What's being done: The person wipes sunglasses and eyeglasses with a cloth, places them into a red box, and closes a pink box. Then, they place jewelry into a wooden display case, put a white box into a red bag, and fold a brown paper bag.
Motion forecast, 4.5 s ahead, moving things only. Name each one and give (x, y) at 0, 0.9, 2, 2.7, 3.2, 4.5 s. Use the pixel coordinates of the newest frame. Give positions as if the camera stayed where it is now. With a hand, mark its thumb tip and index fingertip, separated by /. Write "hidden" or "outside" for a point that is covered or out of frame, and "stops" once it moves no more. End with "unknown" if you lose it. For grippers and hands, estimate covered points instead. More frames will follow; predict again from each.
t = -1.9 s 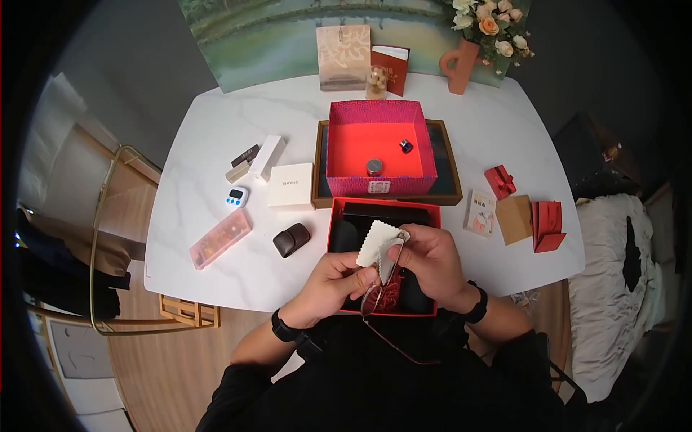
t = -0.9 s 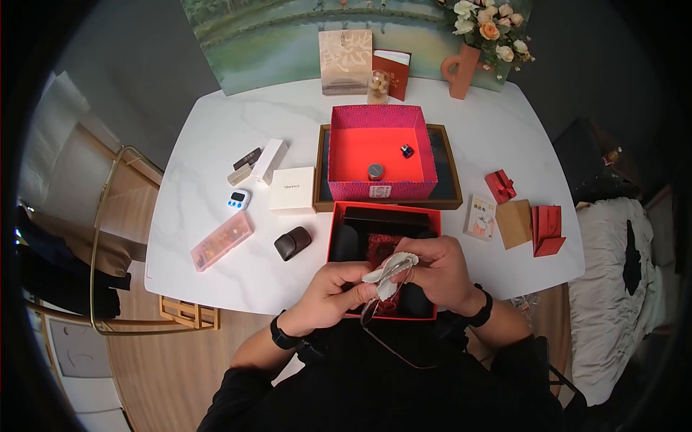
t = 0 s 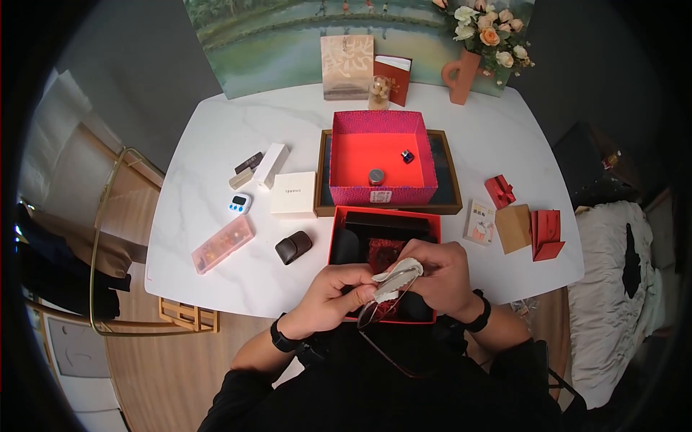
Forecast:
white cleaning cloth: (397, 279) (400, 277) (402, 277) (389, 265) (387, 263) (378, 263)
right hand: (393, 281)/(392, 272) (392, 286)/(387, 274) (389, 290)/(381, 276) (388, 263)/(395, 235) (382, 265)/(399, 237) (381, 263)/(374, 261)

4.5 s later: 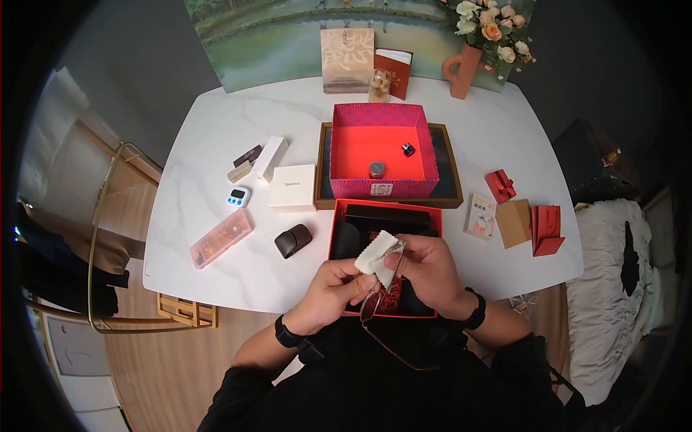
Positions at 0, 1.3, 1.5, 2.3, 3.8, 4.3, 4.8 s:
thin metal-framed folding eyeglasses: (382, 286) (376, 285) (377, 285) (376, 287) (377, 288) (364, 280) (325, 232)
white cleaning cloth: (379, 256) (395, 261) (395, 261) (391, 268) (391, 272) (411, 255) (391, 244)
left hand: (373, 275)/(379, 285) (371, 276)/(374, 287) (372, 276)/(375, 287) (375, 279)/(380, 284) (378, 282)/(379, 290) (363, 280)/(363, 285) (311, 222)/(316, 246)
right hand: (383, 256)/(376, 254) (389, 267)/(385, 255) (388, 269)/(386, 257) (380, 282)/(379, 268) (381, 285)/(380, 271) (412, 257)/(407, 247) (391, 251)/(385, 248)

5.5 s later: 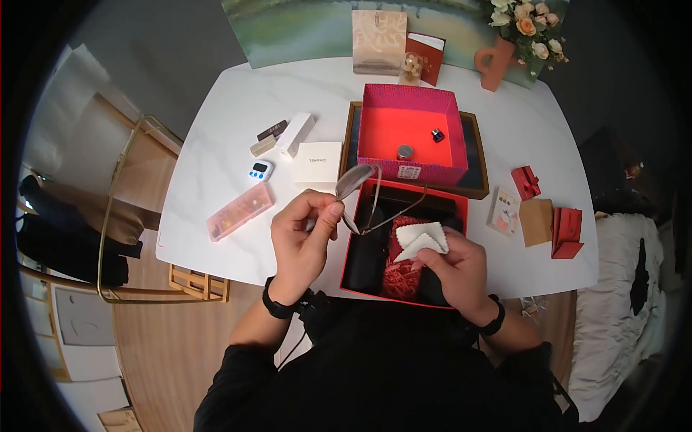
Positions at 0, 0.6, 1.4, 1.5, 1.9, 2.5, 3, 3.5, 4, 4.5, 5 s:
thin metal-framed folding eyeglasses: (348, 200) (369, 211) (358, 214) (354, 214) (362, 223) (372, 237) (375, 234) (374, 228) (362, 232) (353, 229) (334, 216)
white cleaning cloth: (421, 240) (387, 260) (395, 241) (398, 238) (383, 251) (389, 274) (396, 267) (409, 270) (414, 268) (413, 270) (423, 226)
left hand: (336, 202)/(336, 202) (360, 215)/(360, 217) (349, 216)/(345, 221) (345, 215)/(341, 221) (358, 222)/(352, 225) (373, 228)/(370, 232) (373, 272)/(370, 256) (358, 264)/(354, 251) (345, 253)/(339, 243) (341, 246)/(337, 237) (314, 224)/(315, 220)
right hand: (419, 250)/(413, 238) (406, 261)/(397, 238) (407, 246)/(406, 231) (410, 241)/(409, 228) (401, 256)/(393, 242) (400, 276)/(397, 268) (406, 266)/(406, 260) (417, 271)/(416, 260) (424, 266)/(423, 260) (418, 275)/(422, 265) (429, 228)/(430, 220)

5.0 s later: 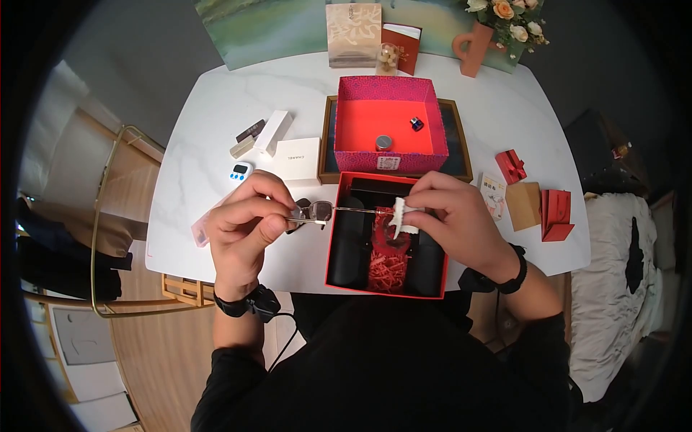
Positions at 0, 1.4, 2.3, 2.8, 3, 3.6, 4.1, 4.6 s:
thin metal-framed folding eyeglasses: (309, 214) (374, 305) (356, 254) (347, 252) (350, 252) (344, 248) (310, 235) (298, 218)
white cleaning cloth: (402, 217) (362, 215) (370, 222) (384, 217) (387, 218) (389, 218) (440, 202) (459, 216)
left hand: (287, 223)/(289, 219) (363, 347)/(368, 293) (350, 244)/(343, 235) (329, 240)/(325, 234) (331, 237)/(329, 234) (326, 229)/(328, 229) (268, 208)/(277, 211) (239, 199)/(253, 198)
right hand: (409, 219)/(410, 210) (373, 227)/(375, 221) (391, 227)/(387, 207) (399, 224)/(397, 200) (400, 224)/(400, 201) (406, 227)/(405, 204) (456, 203)/(455, 185) (457, 217)/(459, 210)

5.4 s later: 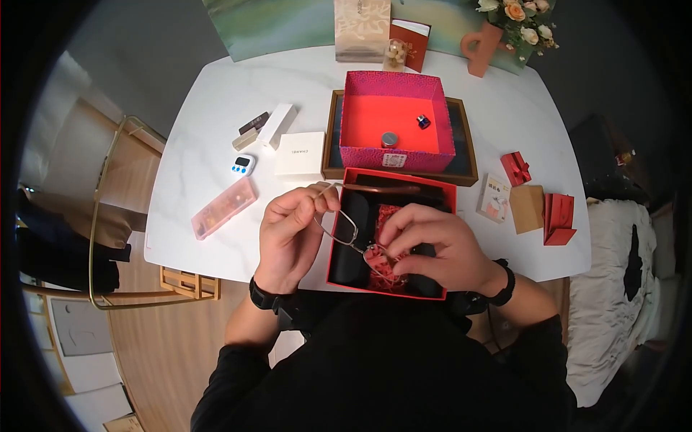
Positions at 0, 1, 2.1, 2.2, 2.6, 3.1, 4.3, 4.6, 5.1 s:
thin metal-framed folding eyeglasses: (356, 240) (369, 210) (408, 254) (406, 249) (393, 247) (380, 241) (404, 234) (390, 237) (391, 155)
small dark brown leather glasses case: (296, 210) (296, 210) (296, 210) (296, 210) (296, 210) (296, 210) (294, 207) (292, 198) (383, 227)
left hand: (302, 202)/(317, 214) (387, 251)/(363, 196) (391, 254)/(401, 229) (390, 255)/(402, 230) (381, 253)/(387, 232) (367, 250)/(366, 231) (292, 226)/(284, 202) (289, 220)/(279, 188) (384, 243)/(372, 208)
right hand: (392, 275)/(387, 263) (386, 248)/(383, 233) (395, 240)/(379, 237) (402, 229)/(381, 228) (410, 216)/(381, 234) (418, 213)/(378, 229) (416, 244)/(406, 224) (404, 247)/(393, 226) (396, 170)/(398, 147)

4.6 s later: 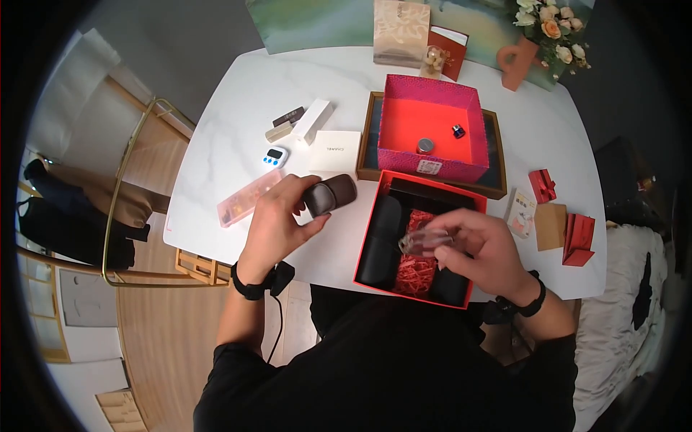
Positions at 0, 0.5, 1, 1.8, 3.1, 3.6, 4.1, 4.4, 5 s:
thin metal-framed folding eyeglasses: (425, 242) (436, 162) (440, 171) (440, 228) hidden hidden hidden hidden hidden
small dark brown leather glasses case: (330, 194) (428, 231) (419, 238) (436, 233) (431, 259) (447, 242) (442, 241) (431, 268) (427, 282)
left hand: (322, 216)/(316, 183) (419, 248)/(411, 212) (422, 269)/(406, 238) (424, 254)/(413, 232) (425, 295)/(416, 269) (417, 266)/(429, 234) (425, 256)/(428, 219) (423, 278)/(421, 252) (414, 286)/(415, 271)
right hand: (438, 253)/(428, 231) (440, 177)/(443, 154) (448, 180)/(442, 167) (439, 244)/(456, 217) (436, 264)/(431, 193) (444, 247)/(434, 225) (443, 252)/(438, 227) (436, 281)/(431, 262) (435, 285)/(432, 273)

